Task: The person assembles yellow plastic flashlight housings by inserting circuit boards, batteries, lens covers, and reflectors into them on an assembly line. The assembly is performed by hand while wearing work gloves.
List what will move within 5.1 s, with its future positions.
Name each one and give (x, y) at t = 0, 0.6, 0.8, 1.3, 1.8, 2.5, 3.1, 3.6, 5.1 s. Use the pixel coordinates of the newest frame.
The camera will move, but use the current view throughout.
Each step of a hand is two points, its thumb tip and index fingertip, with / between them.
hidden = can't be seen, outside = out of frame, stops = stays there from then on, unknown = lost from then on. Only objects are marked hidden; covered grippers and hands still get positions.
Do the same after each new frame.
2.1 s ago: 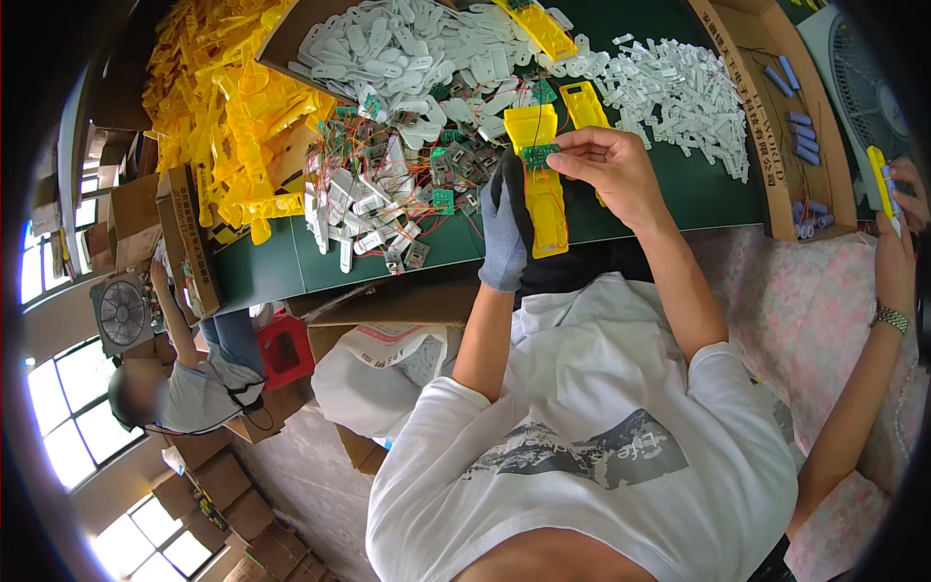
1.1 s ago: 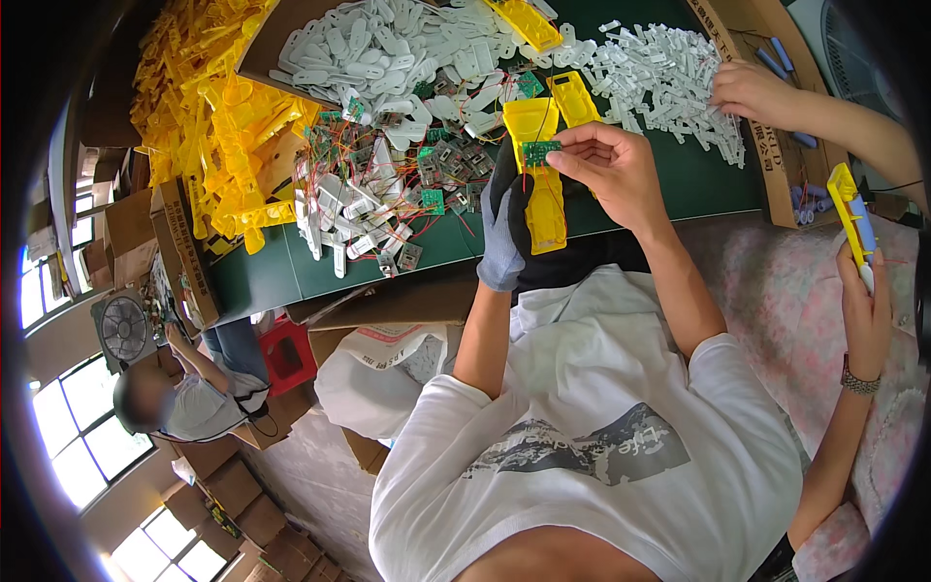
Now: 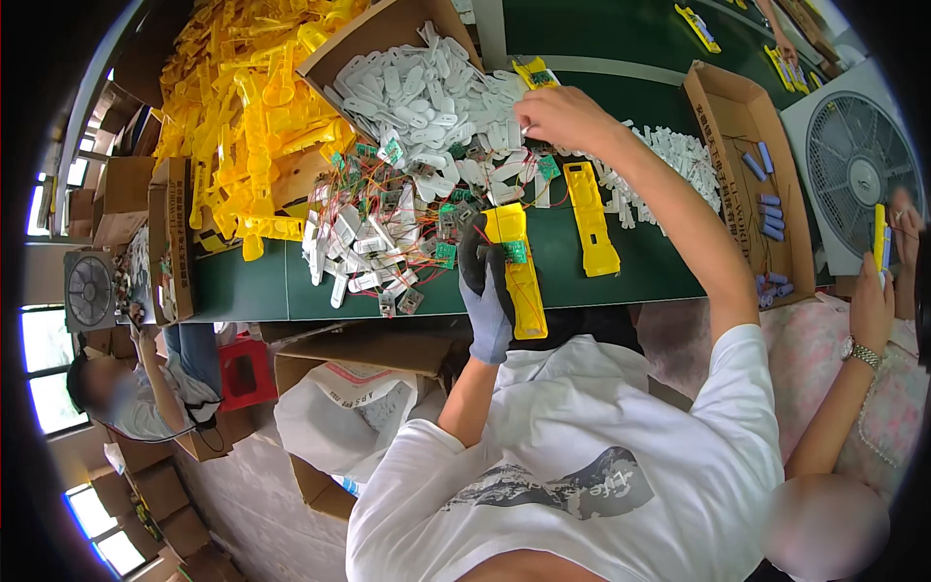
yellow flashlight housing: (519, 272) (550, 273) (554, 274) (551, 268) (553, 268) (553, 268) (558, 266) (582, 156) (634, 101)
yellow flashlight housing: (272, 228) (272, 228) (272, 228) (272, 228) (272, 228) (272, 228) (272, 228) (272, 228) (581, 342)
green circuit board with wires: (514, 252) (542, 250) (545, 251) (549, 253) (555, 258) (551, 264) (569, 205) (584, 151) (627, 87)
green circuit board with wires: (548, 167) (548, 167) (548, 167) (548, 167) (548, 167) (548, 167) (548, 167) (548, 167) (542, 137)
white oval plastic cover: (521, 122) (574, 265) (582, 252) (567, 251) (567, 257) (563, 264) hidden hidden hidden
left hand: (495, 250)/(477, 221) (544, 251)/(536, 235) (550, 257)/(544, 240) (554, 254)/(547, 243) (555, 262)/(550, 250) (548, 271)/(544, 256) (552, 266)/(550, 249) (534, 231)/(491, 171) (569, 366)/(569, 318)
right hand: (535, 129)/(530, 120) (579, 261)/(579, 255) (571, 269)/(575, 260) (566, 270)/(563, 236) (568, 273)/(566, 244) (572, 277)/(567, 248) (572, 281)/(571, 248) (583, 191)/(591, 128) (550, 151)/(544, 128)

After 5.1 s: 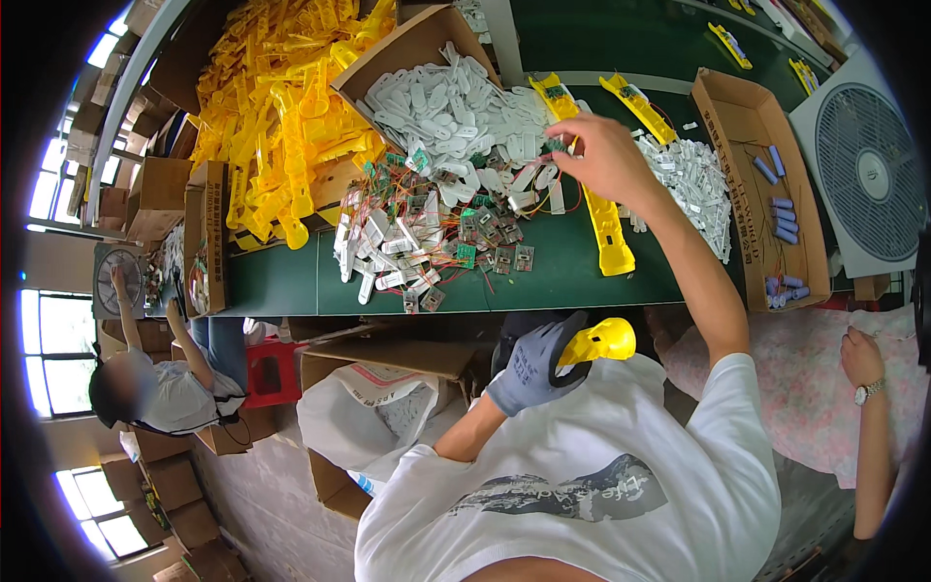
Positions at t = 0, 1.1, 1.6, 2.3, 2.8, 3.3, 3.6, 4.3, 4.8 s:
yellow flashlight housing: (596, 345) (505, 374) (439, 400) (486, 371) (358, 372) (431, 313) (458, 314) (415, 214) (503, 232)
green circuit board with wires: (556, 147) (639, 359) (616, 357) (577, 354) (556, 350) (531, 345) (566, 320) (584, 334) (582, 272)
left hand: (583, 366)/(583, 318) (489, 398)/(478, 366) (470, 401)/(459, 379) (519, 352)/(514, 328) (403, 354)/(400, 331) (501, 326)/(493, 292) (517, 308)/(506, 280) (459, 229)/(421, 203) (522, 266)/(496, 204)
right hand: (562, 159)/(557, 138) (621, 361)/(633, 347) (593, 376)/(601, 364) (552, 350)/(563, 336) (551, 298)/(537, 296) (553, 341)/(550, 291) (546, 321)/(546, 294) (590, 342)/(586, 309) (590, 271)/(584, 262)

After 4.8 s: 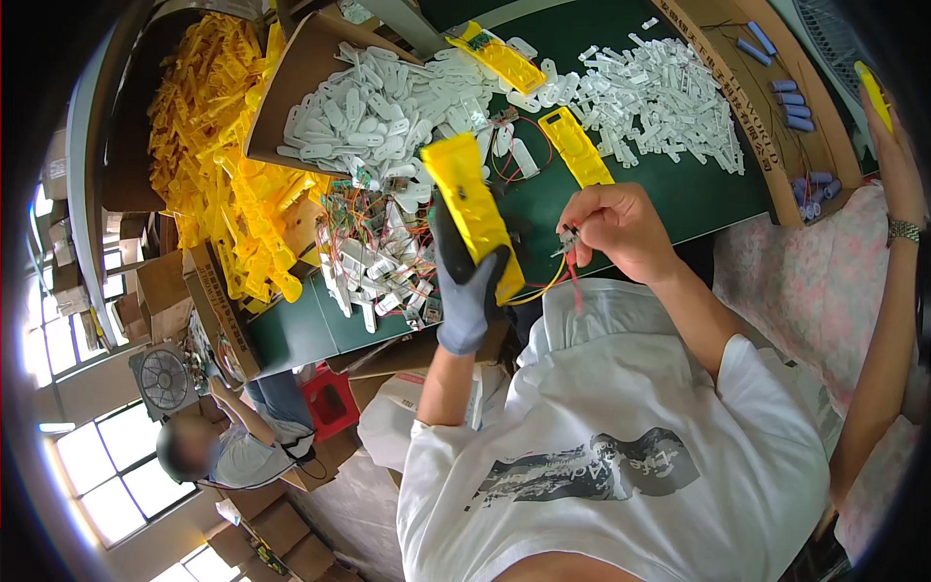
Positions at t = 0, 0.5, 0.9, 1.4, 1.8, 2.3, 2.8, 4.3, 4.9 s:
yellow flashlight housing: (474, 215) (556, 253) (565, 250) (562, 238) (570, 234) (567, 234) (564, 243) (556, 216) (562, 216)
green circuit board with wires: (567, 240) (551, 239) (558, 232) (559, 221) (567, 218) (560, 216) (554, 229) (543, 199) (548, 199)
left hand: (500, 252)/(450, 194) (524, 257)/(549, 243) (543, 256)/(555, 236) (549, 234)/(558, 219) (554, 228)/(564, 215) (551, 230)/(559, 215) (546, 241)/(530, 212) (543, 204)/(533, 189) (548, 205)/(538, 190)
right hand: (572, 242)/(563, 232) (555, 229)/(562, 226) (561, 220)/(567, 221) (584, 224)/(585, 222) (586, 220)/(589, 219) (578, 215)/(590, 220) (570, 206)/(582, 210) (570, 174)/(561, 166) (573, 195)/(567, 188)

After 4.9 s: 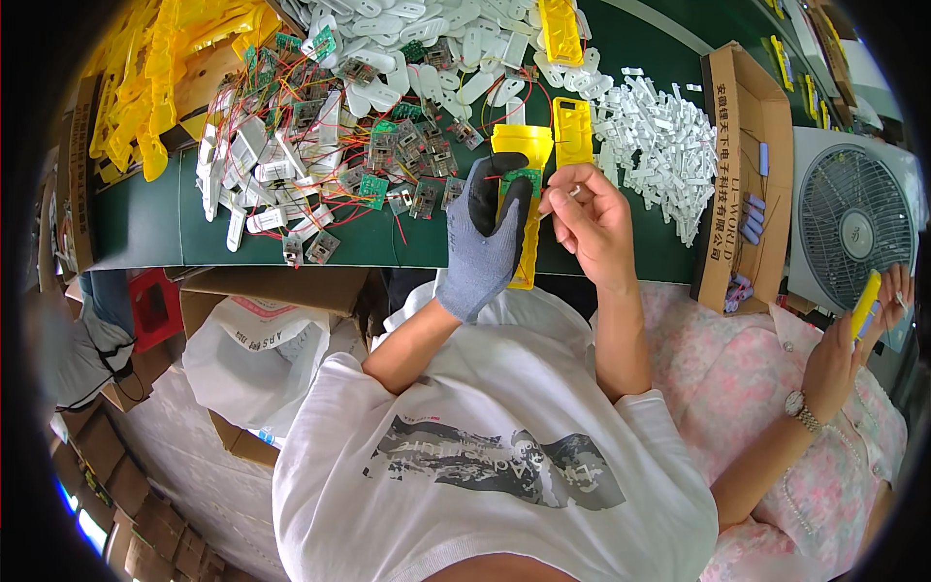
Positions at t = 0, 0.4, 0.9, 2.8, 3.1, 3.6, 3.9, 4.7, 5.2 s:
yellow flashlight housing: (527, 205) (528, 204) (527, 203) (539, 212) (540, 213) (552, 204) (553, 201) (543, 203) (548, 206)
green circuit board with wires: (521, 180) (521, 182) (521, 188) (538, 191) (541, 193) (550, 190) (550, 187) (543, 189) (552, 194)
white oval plastic cover: (556, 201) (552, 186) (545, 190) (569, 201) (570, 202) (576, 190) (571, 190) (562, 193) (565, 198)
left hand: (518, 187)/(516, 166) (522, 191)/(514, 167) (520, 205)/(514, 175) (534, 210)/(533, 180) (534, 209)/(535, 181) (548, 208)/(544, 179) (548, 201)/(544, 177) (543, 201)/(541, 179) (544, 206)/(545, 185)
right hand: (556, 194)/(550, 182) (538, 203)/(551, 163) (539, 210)/(548, 170) (575, 209)/(574, 191) (573, 209)/(570, 193) (573, 210)/(577, 197) (572, 216)/(576, 199) (559, 217)/(564, 181) (563, 223)/(566, 188)

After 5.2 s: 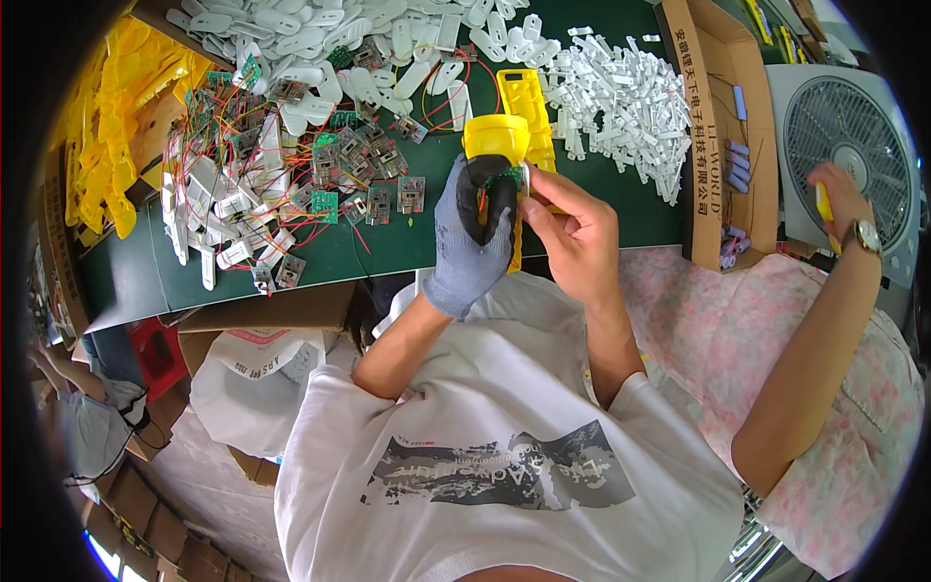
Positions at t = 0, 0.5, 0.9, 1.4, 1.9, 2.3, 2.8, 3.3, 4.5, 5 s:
yellow flashlight housing: (508, 189) (502, 187) (597, 16) outside (601, 4) stops
yellow flashlight housing: (531, 124) (531, 124) (531, 124) (531, 124) (403, 339) (434, 353) (278, 244) (352, 225) (394, 148) (343, 44)
green circuit board with wires: (508, 176) (504, 180) (607, 10) outside outside stops
green circuit board with wires: hidden hidden hidden hidden (468, 48) (474, 142) (483, 319) hidden (523, 267) (562, 239)
left hand: (504, 189)/(501, 167) (499, 195)/(499, 167) (481, 256)/(414, 141) (529, 204)/(478, 124) (367, 314)/(339, 255) (451, 335)/(438, 279) (232, 222)/(247, 153) (240, 203)/(283, 154) (298, 52)/(352, 61) unknown
right hand: (527, 204)/(524, 166) (525, 217)/(525, 157) (578, 51)/(606, 5) outside (459, 50)/(470, 44) (429, 10)/(437, 13) (442, 271)/(438, 266) (442, 207)/(414, 166) (564, 176)/(542, 117) (466, 262)/(500, 156)

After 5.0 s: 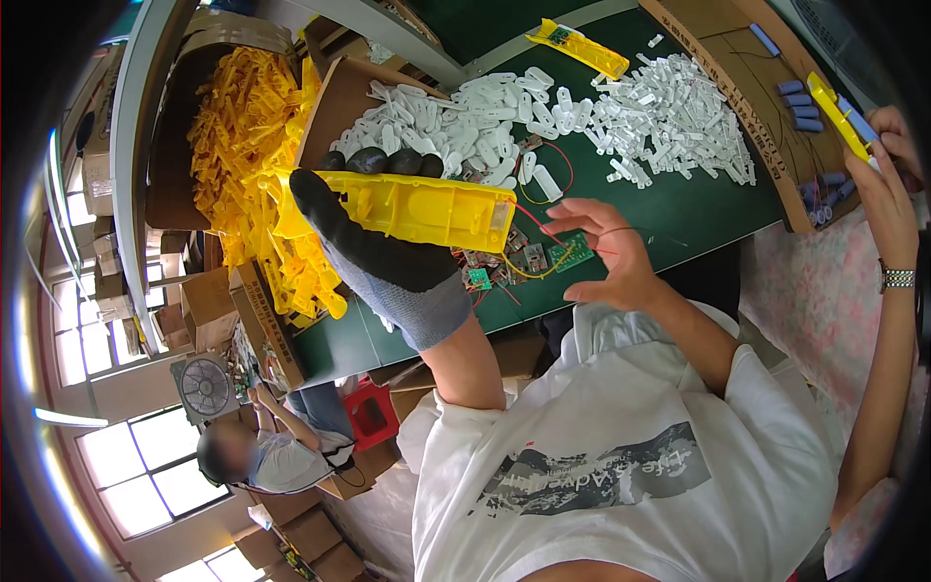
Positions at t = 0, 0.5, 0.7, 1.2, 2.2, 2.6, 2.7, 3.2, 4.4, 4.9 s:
yellow flashlight housing: (413, 210) (398, 214) (503, 227) (576, 241) (594, 238) (584, 235) (589, 234) (594, 236) (588, 247) (597, 245)
green circuit board with wires: (570, 252) (600, 205) (578, 197) (574, 221) (592, 217) (581, 218) (584, 214) (592, 215) (583, 227) (588, 227)
left hand: (289, 191)/(340, 166) (337, 181)/(346, 170) (458, 182)/(477, 171) (555, 213)/(555, 189) (582, 228)/(594, 213) (572, 222)/(578, 203) (578, 224)/(583, 206) (581, 224)/(580, 200) (573, 227)/(574, 217) (586, 226)/(582, 213)
right hand: (566, 290)/(562, 211) (602, 221)/(593, 176) (588, 210)/(583, 178) (579, 222)/(582, 217) (595, 217)/(607, 220) (603, 210)/(611, 214) (605, 215)/(613, 216) (608, 216)/(617, 221) (607, 146)/(610, 139) (550, 142)/(548, 129)

